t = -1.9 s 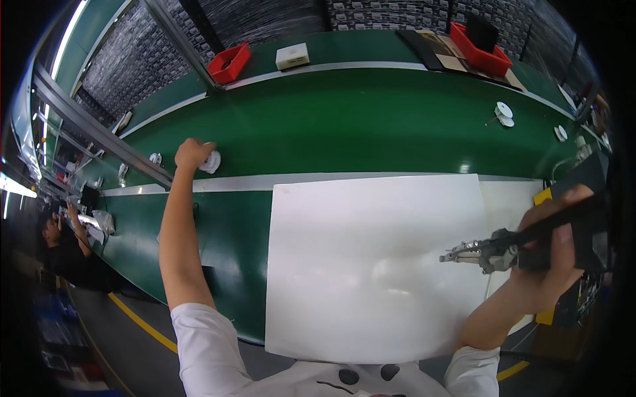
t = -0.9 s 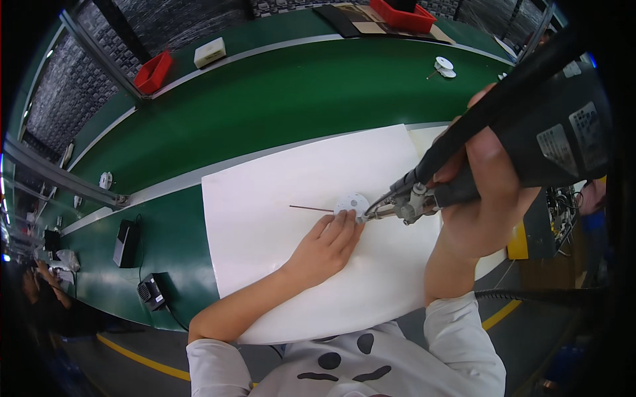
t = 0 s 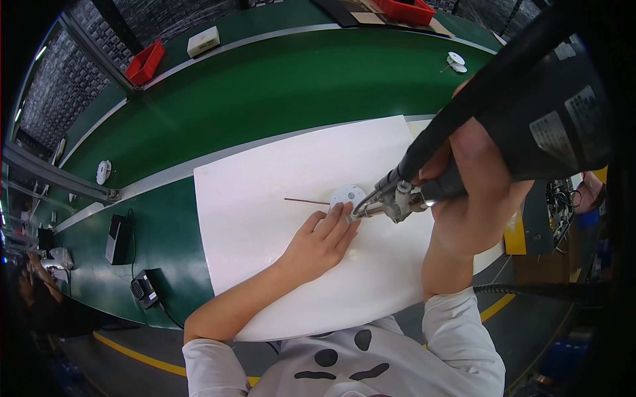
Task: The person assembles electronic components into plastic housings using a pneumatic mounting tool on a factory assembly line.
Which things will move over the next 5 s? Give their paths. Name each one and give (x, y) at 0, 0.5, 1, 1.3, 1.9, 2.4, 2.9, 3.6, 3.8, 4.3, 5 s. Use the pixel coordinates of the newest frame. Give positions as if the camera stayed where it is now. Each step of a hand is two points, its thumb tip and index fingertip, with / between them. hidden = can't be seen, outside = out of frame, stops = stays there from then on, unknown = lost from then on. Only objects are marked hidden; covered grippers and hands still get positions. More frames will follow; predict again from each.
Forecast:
black pneumatic screwdriver: (492, 149) (496, 162) (498, 165) (492, 162) (482, 165) (509, 180) (507, 168) (526, 171) (517, 158) (506, 156) (484, 152)
white plastic housing with wire: (347, 201) (358, 206) (370, 219) (372, 219) (376, 219) (267, 102) stops
white plastic housing with wire: (103, 172) (103, 172) (103, 172) (103, 172) (103, 172) (103, 172) (103, 172) (136, 136) (242, 163) (325, 200) (346, 201)
left hand: (342, 236)/(353, 220) (342, 239)/(356, 222) (345, 243)/(368, 228) (345, 243)/(369, 228) (345, 243)/(370, 229) (294, 177)/(272, 144) (134, 164)/(132, 161) (152, 139)/(151, 139) (217, 165)/(224, 165) (323, 238)/(333, 213) (341, 237)/(355, 215)
right hand: (471, 131)/(458, 91) (489, 124)/(486, 82) (496, 120)/(481, 75) (476, 117)/(471, 77) (484, 131)/(465, 88) (537, 159)/(534, 105) (515, 135)/(528, 99) (524, 126)/(517, 91) (512, 116)/(509, 81) (506, 129)/(500, 86) (454, 122)/(456, 87)

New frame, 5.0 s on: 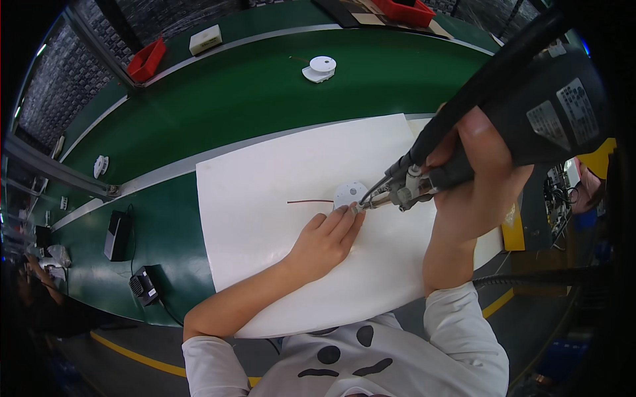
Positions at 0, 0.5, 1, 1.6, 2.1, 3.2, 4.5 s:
black pneumatic screwdriver: (487, 141) (527, 162) (490, 148) (473, 145) (517, 160) (472, 126) (470, 136)
white plastic housing with wire: (350, 198) (366, 215) (370, 217) (370, 217) (359, 212) (368, 211) (360, 212)
left hand: (346, 233)/(360, 210) (353, 243)/(363, 227) (349, 241)/(364, 228) (347, 241)/(363, 228) (343, 237)/(358, 224) stops
right hand: (462, 114)/(462, 85) (522, 124)/(509, 91) (473, 117)/(468, 80) (437, 125)/(443, 86) (509, 126)/(504, 84) (501, 125)/(427, 62) (572, 172)/(469, 46)

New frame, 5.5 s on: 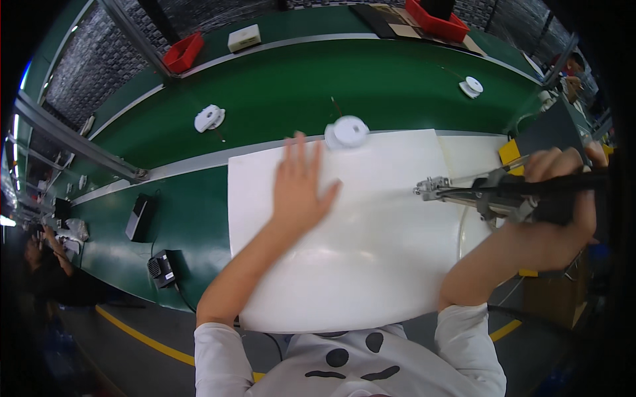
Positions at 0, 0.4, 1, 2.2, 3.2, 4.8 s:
black pneumatic screwdriver: (547, 198) (546, 184) (533, 186) (493, 163) (469, 138) (457, 147)
white plastic housing with wire: (347, 133) (443, 85) stops
white plastic housing with wire: (210, 118) (216, 116) (354, 216) (367, 209) (364, 208) (385, 232)
left hand: (331, 184)/(319, 147) (205, 126)/(202, 116) (325, 222)/(322, 207) (362, 240)/(374, 220) (362, 240)/(372, 223) (367, 253)/(377, 239)
right hand: (576, 176)/(570, 126) (554, 150)/(550, 120) (534, 165)/(530, 126) (474, 130)/(475, 91) (451, 116)/(448, 96) (424, 128)/(422, 96)

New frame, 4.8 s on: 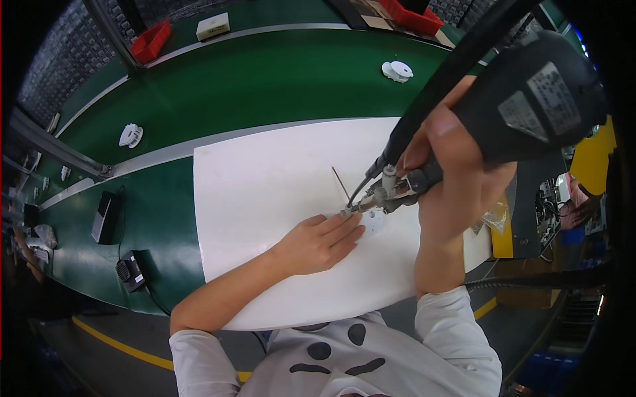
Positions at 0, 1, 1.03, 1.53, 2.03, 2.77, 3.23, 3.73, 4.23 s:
black pneumatic screwdriver: (467, 134) (529, 156) (529, 158) (542, 180) (515, 184) (494, 180) (488, 176) (523, 194) (511, 198)
white plastic housing with wire: (370, 220) (312, 75) stops
white plastic housing with wire: (130, 135) (155, 124) (160, 125) (348, 244) (373, 234) (359, 223) (355, 218) (369, 244) (368, 251)
left hand: (350, 242)/(360, 228) (147, 136)/(145, 120) (151, 133)/(150, 116) (292, 213)/(298, 188) (344, 250)/(355, 235) (346, 251)/(356, 236) (346, 250)/(356, 237) (347, 257)/(359, 245) (345, 260)/(359, 247)
right hand: (440, 114)/(433, 84) (517, 122)/(516, 88) (514, 120)/(517, 93) (542, 152)/(535, 106) (501, 161)/(493, 121) (474, 171)/(483, 147) (490, 160)/(474, 117) (529, 172)/(508, 106) (514, 161)/(498, 115)

